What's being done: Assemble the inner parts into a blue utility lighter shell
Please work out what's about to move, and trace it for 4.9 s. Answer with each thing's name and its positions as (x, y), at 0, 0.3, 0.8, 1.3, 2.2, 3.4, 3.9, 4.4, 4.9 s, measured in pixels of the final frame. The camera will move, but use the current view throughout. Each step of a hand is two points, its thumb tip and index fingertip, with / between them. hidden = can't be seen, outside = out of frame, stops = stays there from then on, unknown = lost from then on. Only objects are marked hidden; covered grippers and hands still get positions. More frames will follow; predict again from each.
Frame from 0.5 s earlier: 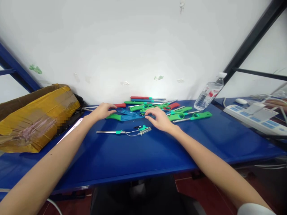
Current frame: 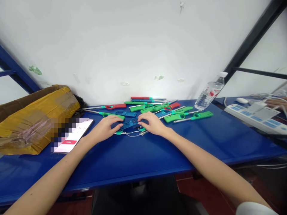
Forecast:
lighter inner assembly with metal nozzle and wires: (125, 133) (126, 133) (126, 133) (126, 133) (125, 134) (127, 133) (128, 133) (126, 127) (124, 127)
left hand: (123, 125)/(124, 121) (126, 128)/(126, 124) (125, 130)/(125, 126) (122, 137)/(123, 130) (124, 135)/(124, 136) (127, 134)/(128, 133) (128, 134)/(128, 134) (125, 127)/(126, 126) (123, 127)/(125, 119)
right hand: (139, 122)/(138, 123) (139, 126)/(138, 127) (143, 123)/(141, 124) (147, 126)/(146, 126) (147, 129)/(144, 130) (141, 129)/(141, 130) (142, 130)/(142, 132) (140, 122)/(138, 123) (137, 122)/(134, 121)

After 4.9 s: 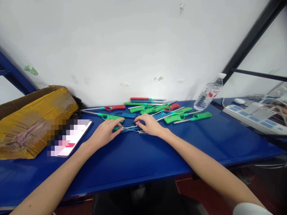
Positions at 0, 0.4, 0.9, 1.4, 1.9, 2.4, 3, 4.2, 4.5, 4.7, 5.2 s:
blue lighter shell half (open side up): (130, 127) (130, 127) (130, 127) (130, 127) (130, 127) (130, 127) (130, 127) (135, 126) (136, 125) (135, 123) (135, 122)
left hand: (123, 128)/(125, 121) (123, 130)/(125, 123) (123, 129)/(125, 126) (122, 132)/(124, 132) (124, 135)/(126, 134) (124, 134)/(126, 133) (124, 132)/(127, 132) (122, 128)/(124, 127) (123, 131)/(125, 131) (126, 133)/(128, 133) (123, 133)/(125, 128)
right hand: (137, 123)/(134, 123) (138, 125)/(135, 125) (139, 124)/(135, 124) (138, 129)/(136, 129) (141, 129)/(139, 129) (139, 130)/(140, 131) (140, 124)/(139, 125) (147, 126)/(146, 125) (146, 127)/(146, 126) (147, 124)/(148, 125) (147, 120)/(146, 121)

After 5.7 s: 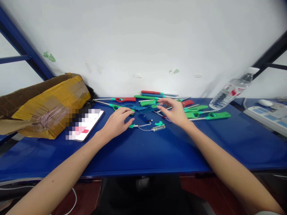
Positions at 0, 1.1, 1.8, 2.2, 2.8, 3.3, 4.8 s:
blue lighter shell half (open side up): (146, 112) (142, 122) (142, 122) (142, 122) (142, 122) (145, 123) (143, 123)
left hand: (133, 119)/(135, 114) (128, 119)/(130, 117) (135, 131)/(133, 131) (136, 133)/(137, 127) (138, 131)/(138, 133) (138, 127)/(138, 129) (135, 127)/(134, 126)
right hand: (159, 106)/(158, 103) (140, 114)/(135, 112) (154, 127)/(153, 128) (153, 126)/(151, 128) (157, 132)/(157, 131) (153, 118)/(149, 120) (151, 118)/(148, 120)

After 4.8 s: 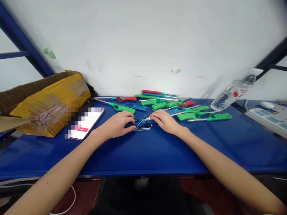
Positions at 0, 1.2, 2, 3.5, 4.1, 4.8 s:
left hand: (135, 127)/(134, 125) (138, 130)/(140, 124) (143, 127)/(144, 123) (141, 132)/(143, 124) stops
right hand: (152, 117)/(149, 120) (152, 123)/(147, 122) (151, 121)/(147, 122) (150, 126)/(148, 125) stops

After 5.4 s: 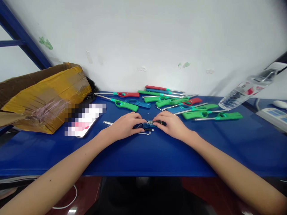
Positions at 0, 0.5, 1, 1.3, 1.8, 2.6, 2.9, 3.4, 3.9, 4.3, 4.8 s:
blue lighter shell half (open side up): (149, 125) (149, 125) (149, 125) (148, 125) (149, 125) (146, 125) (144, 124) stops
lighter inner assembly with metal nozzle and wires: (140, 131) (140, 131) (140, 131) (140, 131) (140, 131) (135, 130) (136, 129) (135, 130) (134, 125) stops
left hand: (144, 130)/(147, 123) (143, 129)/(148, 124) (144, 130)/(147, 123) (143, 130)/(147, 122) (144, 130)/(147, 123) (137, 124)/(139, 119) (137, 128)/(137, 122) (133, 132)/(131, 131) (133, 126)/(132, 126) (133, 124)/(132, 124) (133, 124)/(134, 123)
right hand: (155, 124)/(153, 123) (157, 123)/(152, 122) (156, 123)/(153, 122) (156, 123)/(152, 122) (156, 122)/(152, 121) (160, 122)/(154, 121) (159, 124)/(155, 123) (154, 131)/(151, 130) (152, 125)/(151, 126) (152, 122)/(151, 122) (152, 122)/(151, 122)

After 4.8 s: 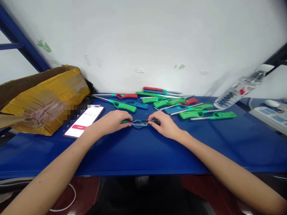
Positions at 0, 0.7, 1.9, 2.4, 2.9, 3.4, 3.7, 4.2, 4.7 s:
left hand: (131, 124)/(132, 124) (131, 120)/(133, 121) (127, 125)/(132, 120) (125, 123)/(130, 124) (126, 122)/(129, 122) (126, 122)/(130, 122) (127, 123)/(129, 123) (127, 123)/(130, 123) (130, 123)/(132, 124)

